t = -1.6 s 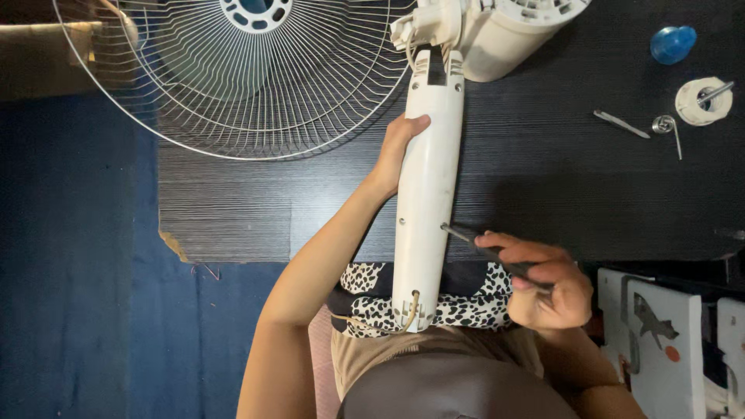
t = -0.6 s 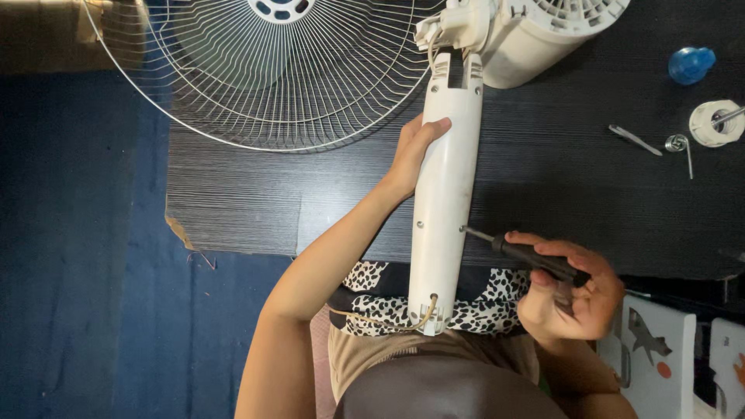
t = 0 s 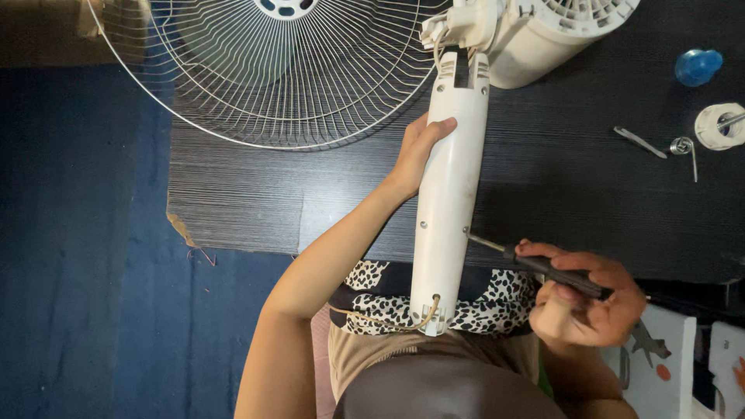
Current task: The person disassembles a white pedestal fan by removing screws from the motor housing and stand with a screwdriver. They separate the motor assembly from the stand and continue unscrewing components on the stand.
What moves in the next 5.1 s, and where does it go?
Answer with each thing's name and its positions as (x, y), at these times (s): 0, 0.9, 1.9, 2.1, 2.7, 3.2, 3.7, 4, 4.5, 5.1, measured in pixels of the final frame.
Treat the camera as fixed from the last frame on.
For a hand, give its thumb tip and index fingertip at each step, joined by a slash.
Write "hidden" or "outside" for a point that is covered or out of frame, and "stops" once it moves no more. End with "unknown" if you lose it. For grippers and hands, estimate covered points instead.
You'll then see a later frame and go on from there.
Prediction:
black-handled screwdriver: (539, 265) (506, 267) (515, 265) (512, 267) (513, 256) (519, 263) (522, 251) (533, 250) (510, 263) (521, 250)
right hand: (560, 276)/(587, 265) (498, 299)/(508, 283) (511, 281)/(533, 265) (503, 297)/(529, 273) (514, 282)/(526, 265) (509, 271)/(530, 257) (519, 269)/(540, 252) (531, 250)/(565, 240) (505, 303)/(508, 298) (531, 260)/(557, 243)

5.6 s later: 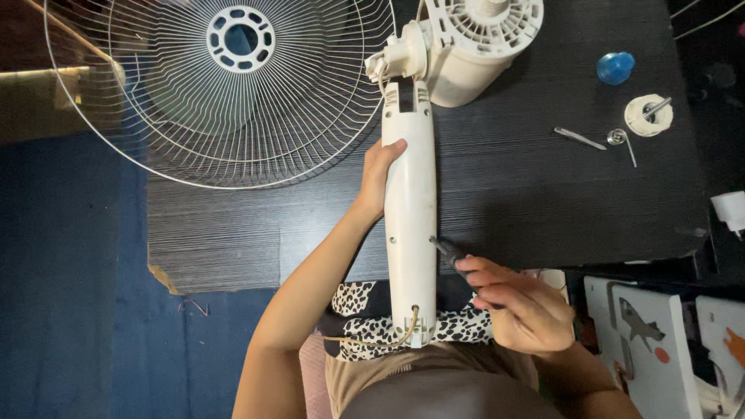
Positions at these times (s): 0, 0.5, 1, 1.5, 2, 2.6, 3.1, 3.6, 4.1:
black-handled screwdriver: (462, 267) (484, 266) (483, 264) (472, 267) (467, 270) (463, 260) stops
right hand: (481, 287)/(484, 279) (495, 273)/(516, 261) (495, 275)/(519, 259) (489, 282)/(500, 268) (481, 272)/(485, 266) (447, 286)/(477, 256) (457, 284)/(456, 270) (468, 263)/(478, 246) (465, 259)/(474, 248)

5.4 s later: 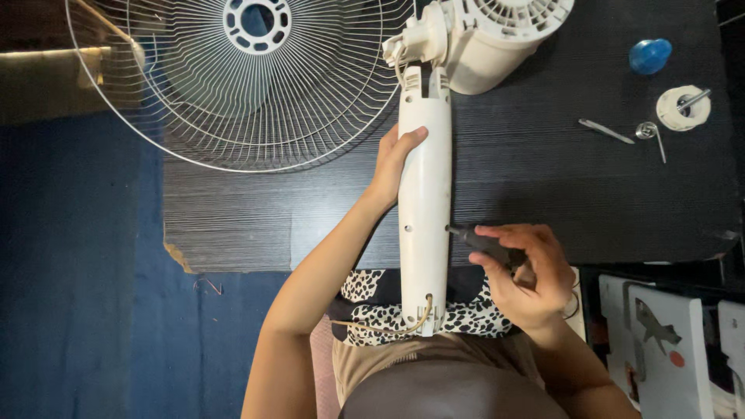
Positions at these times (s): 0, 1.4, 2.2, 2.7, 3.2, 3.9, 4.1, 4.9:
white fan stand column: (425, 198) (431, 198) (433, 197) (432, 200) (429, 196) (435, 192) (439, 190) (441, 191)
black-handled screwdriver: (484, 243) (744, 104) (682, 97) (690, 103) outside (465, 237) (442, 231) (474, 238)
white plastic knob with bolt: (683, 107) (683, 107) (667, 108) (667, 114) (667, 105) stops
metal torsion spring: (648, 132) (648, 132) (642, 128) (641, 130) (635, 122) stops
right hand: (470, 251)/(501, 237) (718, 98)/(722, 98) (674, 119)/(696, 113) (673, 126)/(696, 119) (732, 86)/(736, 78) (444, 236)/(438, 228) (429, 231)/(422, 221) (527, 239)/(528, 246)

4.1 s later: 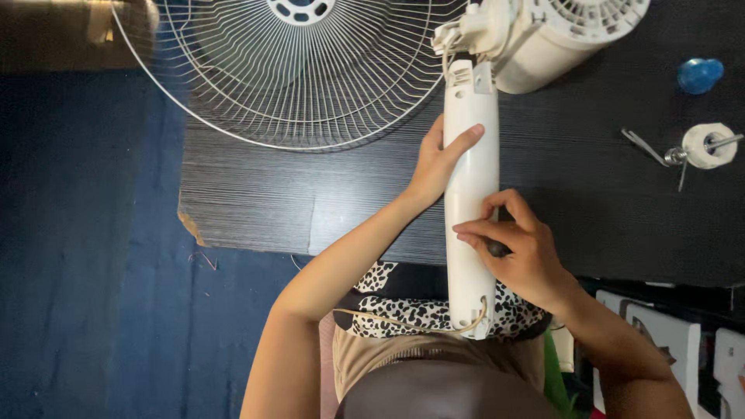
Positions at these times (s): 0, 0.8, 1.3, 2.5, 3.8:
white fan stand column: (471, 198) (473, 199) (474, 197) (465, 186) (455, 202)
black-handled screwdriver: (495, 244) (547, 259) (570, 246) (558, 213) (558, 213)
left hand: (478, 129)/(476, 115) (480, 129)/(478, 114) (482, 128)/(480, 114) (488, 114)/(442, 80) (417, 174)/(404, 166)
right hand: (464, 238)/(460, 228) (580, 265)/(575, 271) (556, 246)/(580, 238) (515, 211)/(518, 190) (520, 186)/(552, 154)

